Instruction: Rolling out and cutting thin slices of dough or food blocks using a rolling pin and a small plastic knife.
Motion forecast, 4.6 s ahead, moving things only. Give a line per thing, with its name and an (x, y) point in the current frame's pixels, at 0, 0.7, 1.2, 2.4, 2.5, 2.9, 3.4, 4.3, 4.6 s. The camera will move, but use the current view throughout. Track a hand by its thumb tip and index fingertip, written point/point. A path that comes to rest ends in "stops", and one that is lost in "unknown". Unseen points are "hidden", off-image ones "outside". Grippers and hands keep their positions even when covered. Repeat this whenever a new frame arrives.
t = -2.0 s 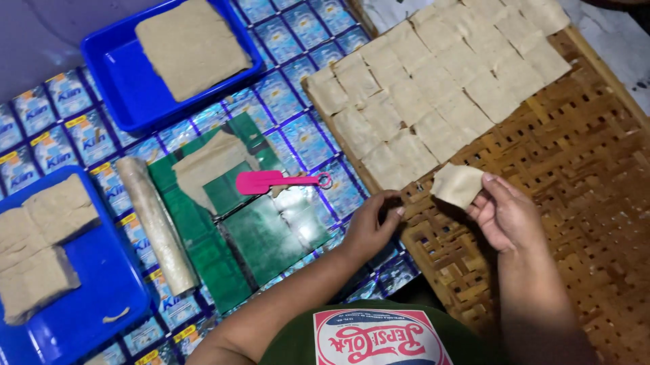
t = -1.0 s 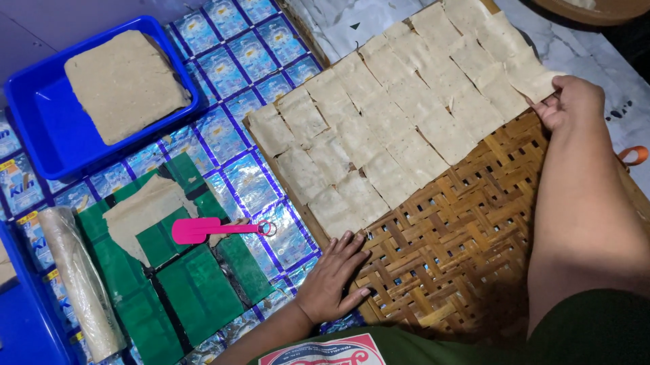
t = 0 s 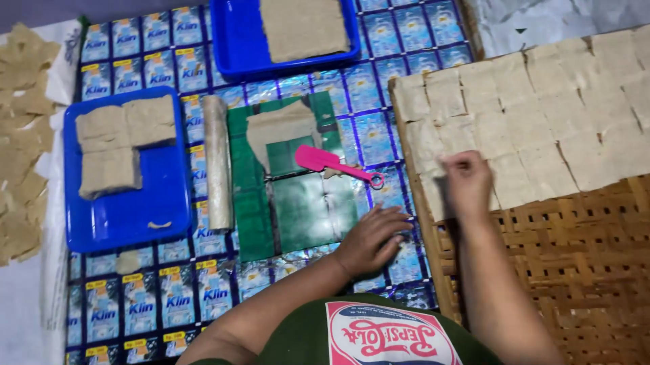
pink plastic spatula: (330, 163) (303, 133) (305, 82) (260, 145) (273, 143) (263, 163) (290, 129) (338, 104) (303, 106)
thin dough sheet: (281, 125) (281, 125) (281, 125) (273, 124) (275, 123) (272, 123) (290, 118) (270, 116) (282, 121)
small dough scrap: (332, 172) (306, 150) (288, 131) hidden hidden hidden hidden hidden hidden
left hand: (401, 239)/(411, 226) (276, 200)/(256, 177) (274, 204)/(254, 181) (261, 206)/(243, 180) (263, 205)/(244, 179) (261, 206)/(242, 179) (259, 201)/(243, 176) (248, 167)/(254, 149) (269, 119)/(261, 113)
right hand: (441, 165)/(445, 165) (318, 160)/(317, 143) (317, 115)/(312, 103) (277, 181)/(268, 147) (288, 175)/(281, 146) (276, 202)/(267, 167) (289, 142)/(296, 142) (347, 111)/(345, 106) (315, 107)/(312, 106)

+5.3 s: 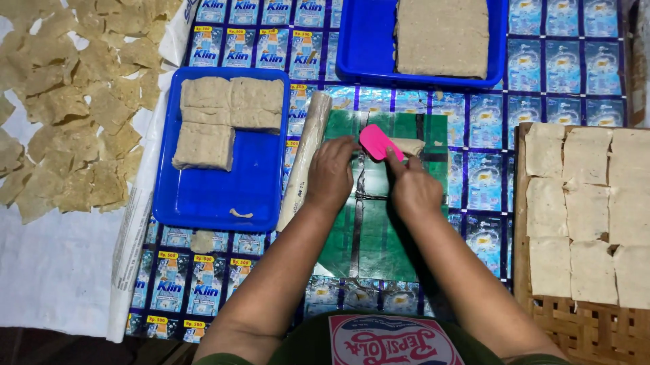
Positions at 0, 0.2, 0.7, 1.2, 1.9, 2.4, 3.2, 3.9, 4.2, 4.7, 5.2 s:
pink plastic spatula: (388, 151) (389, 148) (423, 150) (461, 218) (443, 227) stops
plastic-wrapped rolling pin: (305, 160) (305, 160) (305, 160) (303, 159) (370, 180) (379, 141) (378, 158) (381, 195) (375, 191) (366, 154) (374, 153)
thin dough sheet: (401, 147) (399, 144) (397, 148) (376, 157) stops
left hand: (347, 157)/(360, 149) (372, 147)/(370, 121) (401, 166)/(388, 131) (318, 188)/(294, 155) (361, 196)/(368, 166) (355, 116)/(347, 120) (350, 143)/(341, 115) (353, 198)/(348, 172) (352, 172)/(343, 154) (337, 115)/(326, 87) (349, 135)/(343, 106)
right hand: (403, 176)/(387, 151) (406, 170)/(388, 149) (436, 182)/(423, 151) (466, 250)/(472, 223) (416, 165)/(434, 165) (425, 122)/(435, 134) (422, 143)/(424, 117) (417, 203)/(433, 174) (407, 183)/(428, 157) (401, 119)/(411, 92) (405, 136)/(420, 108)

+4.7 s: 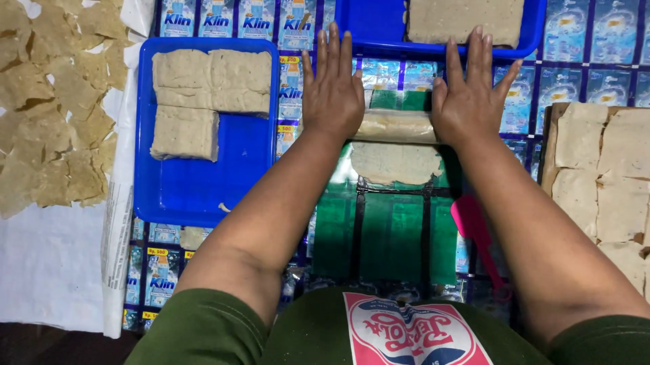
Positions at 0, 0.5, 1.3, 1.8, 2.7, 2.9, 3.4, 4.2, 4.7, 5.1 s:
plastic-wrapped rolling pin: (391, 127) (401, 122) (405, 181) (395, 141) (395, 122) (398, 127) (397, 154) (395, 112) (397, 112) (394, 150)
left hand: (356, 73)/(342, 34) (370, 100)/(363, 61) (368, 205)/(364, 172) (368, 123)/(361, 94) (365, 94)/(353, 48) (371, 115)/(361, 81) (366, 175)/(362, 142) (369, 79)/(356, 38) (368, 93)/(362, 53) (360, 172)/(364, 138)
right hand: (439, 79)/(456, 40) (442, 102)/(465, 64) (430, 206)/(467, 171) (429, 125)/(455, 91) (434, 83)/(456, 45) (435, 110)/(459, 78) (427, 173)/(456, 137) (435, 70)/(459, 31) (430, 83)/(453, 44) (421, 172)/(454, 132)

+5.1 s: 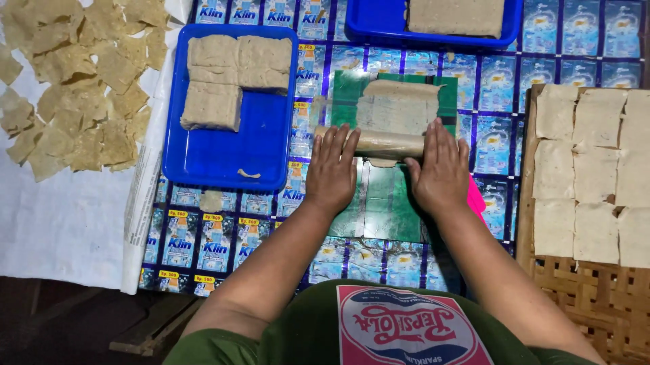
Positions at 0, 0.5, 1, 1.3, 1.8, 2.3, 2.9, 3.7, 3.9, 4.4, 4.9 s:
pink plastic spatula: (475, 201) (475, 201) (475, 201) (475, 201) (457, 185) (490, 162) (477, 108) (430, 107) (413, 104) (444, 123) (462, 148)
plastic-wrapped rolling pin: (383, 143) (387, 136) (385, 93) (381, 96) (384, 105) (311, 102) stops
left hand: (354, 160)/(357, 130) (364, 141)/(358, 111) (366, 52)/(349, 20) (371, 60)/(350, 35) (357, 137)/(341, 110) (323, 158)/(306, 126) (324, 157)/(311, 128) stops
right hand: (405, 160)/(431, 125) (407, 146)/(434, 110) (410, 49)/(429, 16) (445, 38)/(461, 10) (453, 202)/(460, 172) (482, 161)/(476, 146) (456, 111)/(458, 111) (411, 111)/(413, 111) (396, 107)/(395, 108) (431, 127)/(428, 118) (449, 148)/(443, 145)

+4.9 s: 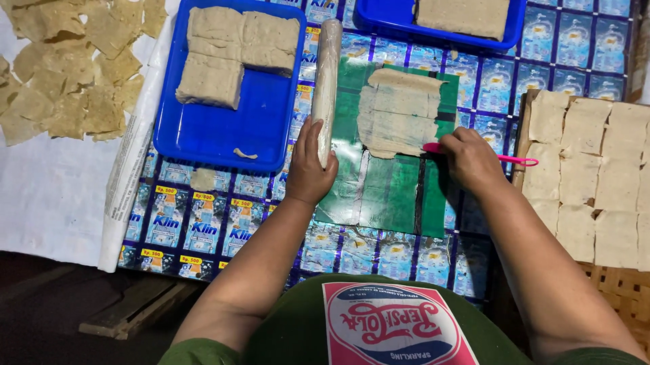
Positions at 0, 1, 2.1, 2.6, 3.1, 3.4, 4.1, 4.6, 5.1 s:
pink plastic spatula: (465, 153) (433, 130) (426, 144) (375, 171) (371, 159) (379, 136) (448, 157) (414, 154) (379, 178)
right hand: (450, 153)/(445, 150) (433, 133)/(439, 133) (427, 128)/(437, 127) (375, 157)/(384, 158) (369, 143)/(379, 140) (377, 121)/(389, 119) (440, 159)/(435, 147) (405, 156)/(397, 146) (389, 197)/(382, 172)

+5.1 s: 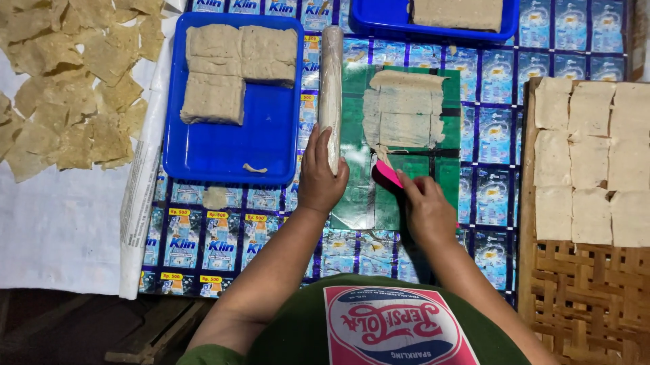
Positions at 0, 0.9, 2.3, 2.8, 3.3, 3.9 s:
pink plastic spatula: (397, 180) (464, 140) (450, 151) (462, 144) (470, 165) (470, 165)
square dough slice: (404, 130) (404, 130) (414, 128) (401, 118) (382, 119) (461, 186)
left hand: (340, 158)/(330, 128) (341, 160)/(331, 130) (426, 161)/(410, 125) (409, 121)/(401, 118) (371, 99)/(374, 103) (445, 167)/(455, 169)
right hand: (409, 198)/(400, 174) (463, 137)/(454, 128) (454, 154)/(441, 154) (475, 155)/(472, 153) (441, 133)/(430, 124) (504, 197)/(495, 189)

